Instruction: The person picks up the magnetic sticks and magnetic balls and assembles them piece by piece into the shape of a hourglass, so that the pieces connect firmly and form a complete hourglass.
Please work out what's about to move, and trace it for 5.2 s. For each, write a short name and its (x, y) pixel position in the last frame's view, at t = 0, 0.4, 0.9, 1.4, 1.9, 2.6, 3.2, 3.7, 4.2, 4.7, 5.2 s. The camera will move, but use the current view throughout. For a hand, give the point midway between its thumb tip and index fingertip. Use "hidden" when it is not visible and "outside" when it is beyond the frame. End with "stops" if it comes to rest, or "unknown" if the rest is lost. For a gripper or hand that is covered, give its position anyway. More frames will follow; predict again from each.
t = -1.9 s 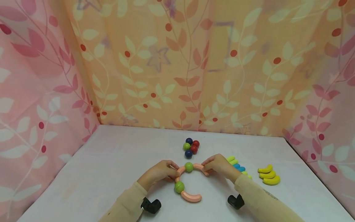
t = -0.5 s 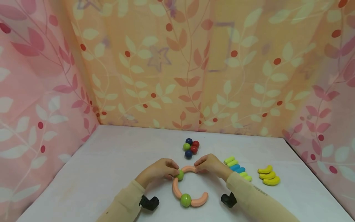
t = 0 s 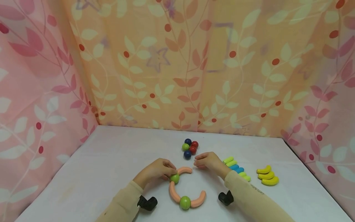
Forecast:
dark blue magnetic ball: (187, 155) (187, 155) (186, 155) (185, 154) (189, 161) (193, 167) (192, 167) (191, 166) stops
right hand: (194, 162) (191, 158) (188, 156) (184, 155) (189, 162) (194, 167) (191, 168) (200, 171) (205, 185) (203, 184) (203, 177)

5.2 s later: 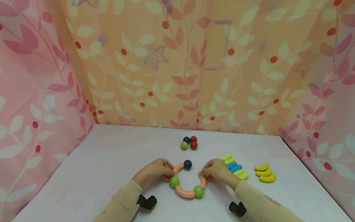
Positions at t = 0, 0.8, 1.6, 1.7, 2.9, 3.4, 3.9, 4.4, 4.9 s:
right hand: (201, 175) (198, 174) (196, 171) (196, 171) (214, 152) (227, 151) (228, 155) (226, 156) (225, 157)

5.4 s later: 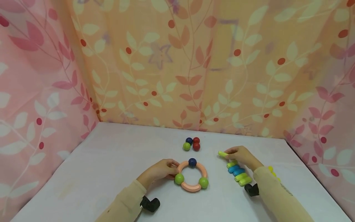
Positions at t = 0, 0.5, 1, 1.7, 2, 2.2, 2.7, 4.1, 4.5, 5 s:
dark blue magnetic ball: (192, 162) (193, 162) (192, 162) (191, 163) (191, 162) (191, 163) (192, 163) (188, 162) (184, 162) (183, 162)
short lime green magnetic stick: (224, 154) (211, 152) (202, 154) (194, 157) (195, 158) (194, 158) (194, 159) (192, 157) (188, 156) (188, 157)
right hand: (226, 156) (211, 154) (201, 156) (194, 158) (193, 159) (193, 159) (196, 161) (207, 172) (205, 167) (207, 167)

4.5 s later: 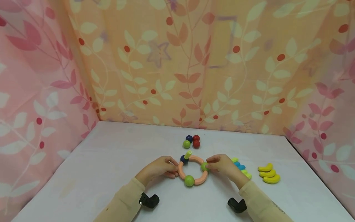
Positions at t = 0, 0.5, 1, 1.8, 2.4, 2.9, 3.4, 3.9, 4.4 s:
left hand: (178, 169) (178, 166) (177, 161) (179, 164) stops
right hand: (205, 165) (207, 165) (218, 153) (249, 151) (260, 155) (270, 161) (267, 164) (266, 163) (254, 155)

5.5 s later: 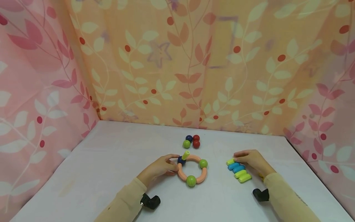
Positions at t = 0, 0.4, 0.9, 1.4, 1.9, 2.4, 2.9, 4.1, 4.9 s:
short lime green magnetic stick: (231, 162) (231, 161) (229, 161) (226, 160) (224, 157) (209, 155) (203, 157) (198, 155) (196, 155)
right hand: (234, 158) (232, 158) (231, 160) (227, 160) (224, 159) (208, 157) (202, 158) (200, 160) (202, 167)

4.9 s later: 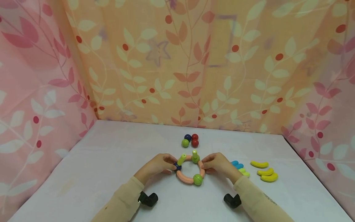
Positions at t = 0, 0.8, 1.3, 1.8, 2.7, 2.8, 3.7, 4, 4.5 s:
short blue magnetic stick: (234, 163) (234, 163) (234, 163) (234, 163) (232, 165) (232, 165) (229, 163) (227, 160) (209, 159)
right hand: (201, 166) (195, 160) (197, 160) (219, 155) (233, 162) (233, 162) (231, 163) (228, 162) (209, 162)

